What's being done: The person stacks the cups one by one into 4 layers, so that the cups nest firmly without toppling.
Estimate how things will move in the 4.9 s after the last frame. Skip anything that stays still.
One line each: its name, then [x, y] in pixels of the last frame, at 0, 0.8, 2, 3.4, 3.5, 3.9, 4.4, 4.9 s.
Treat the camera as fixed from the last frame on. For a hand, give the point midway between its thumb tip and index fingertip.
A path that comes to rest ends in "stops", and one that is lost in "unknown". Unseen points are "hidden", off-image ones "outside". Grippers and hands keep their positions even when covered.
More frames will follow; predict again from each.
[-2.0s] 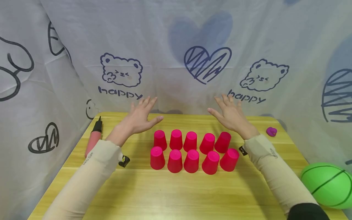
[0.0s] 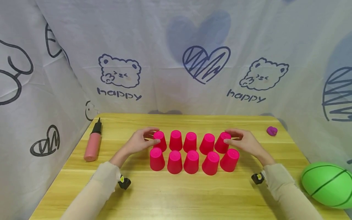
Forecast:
pink plastic cup: [160, 141] [160, 137] [169, 116] [173, 117] stops
pink plastic cup: [223, 142] [223, 142] [223, 142] [223, 142] [223, 142] [223, 142] [223, 139] [219, 127]
left hand: [159, 134] [159, 129] [169, 111] [172, 112] [173, 111] [173, 112] [171, 107] [170, 107]
right hand: [221, 134] [221, 134] [221, 134] [221, 135] [221, 135] [221, 135] [222, 130] [217, 121]

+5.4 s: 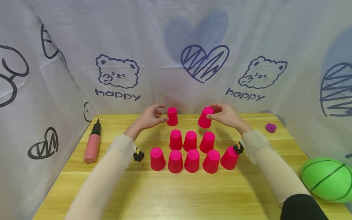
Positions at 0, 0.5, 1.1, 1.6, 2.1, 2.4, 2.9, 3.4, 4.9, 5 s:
pink plastic cup: [206, 117] [197, 114] [188, 116] stops
pink plastic cup: [158, 159] [158, 159] [158, 159] [158, 159] [158, 159] [158, 159] [157, 159] [156, 152] [158, 118] [158, 119]
left hand: [166, 113] [162, 127] [156, 146] [156, 153] [156, 153] [157, 153] [157, 153] [156, 146] [157, 114] [157, 113]
right hand: [205, 112] [196, 110] [186, 111] [185, 112] [185, 113] [185, 112] [187, 110] [193, 109] [205, 133] [205, 134]

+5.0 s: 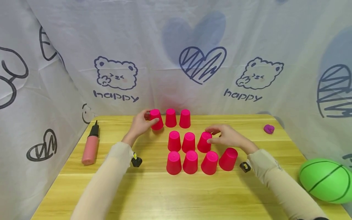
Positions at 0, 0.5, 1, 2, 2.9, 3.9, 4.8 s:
pink plastic cup: [205, 142] [205, 142] [205, 142] [205, 142] [206, 136] [202, 118] [200, 120]
left hand: [155, 115] [156, 114] [158, 115] [157, 114] [154, 113] [160, 121] [174, 134]
right hand: [203, 135] [204, 134] [204, 134] [203, 135] [203, 130] [200, 113] [197, 115]

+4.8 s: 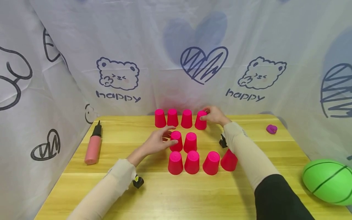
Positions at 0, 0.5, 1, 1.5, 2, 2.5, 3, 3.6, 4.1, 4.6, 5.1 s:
pink plastic cup: [176, 141] [176, 141] [176, 141] [177, 141] [175, 139] [171, 126] [165, 113] [164, 106] [164, 104] stops
left hand: [176, 134] [176, 135] [175, 135] [176, 135] [175, 132] [170, 120] [166, 108] [164, 102] [164, 99] stops
right hand: [199, 115] [198, 114] [197, 114] [197, 114] [198, 113] [206, 114] [212, 126] [221, 140] [225, 148] [225, 149] [228, 152]

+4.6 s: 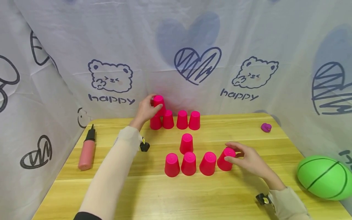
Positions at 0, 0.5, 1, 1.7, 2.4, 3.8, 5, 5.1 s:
pink plastic cup: [226, 159] [226, 159] [226, 159] [221, 147] [207, 121] [192, 107] [189, 106] [189, 106]
left hand: [159, 100] [160, 100] [159, 100] [154, 103] [155, 117] [171, 156] [173, 160] [173, 160]
right hand: [221, 149] [224, 151] [223, 152] [217, 140] [203, 115] [188, 102] [186, 101] [186, 101]

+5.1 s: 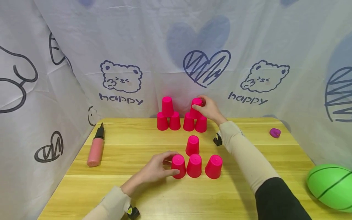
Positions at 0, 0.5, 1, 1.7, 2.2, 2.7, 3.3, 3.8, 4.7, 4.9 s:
pink plastic cup: [178, 166] [176, 161] [175, 145] [177, 123] [181, 108] stops
left hand: [179, 161] [177, 155] [175, 141] [177, 119] [181, 105] [181, 100] stops
right hand: [193, 102] [198, 102] [205, 111] [211, 138] [212, 152] [213, 156] [211, 158] stops

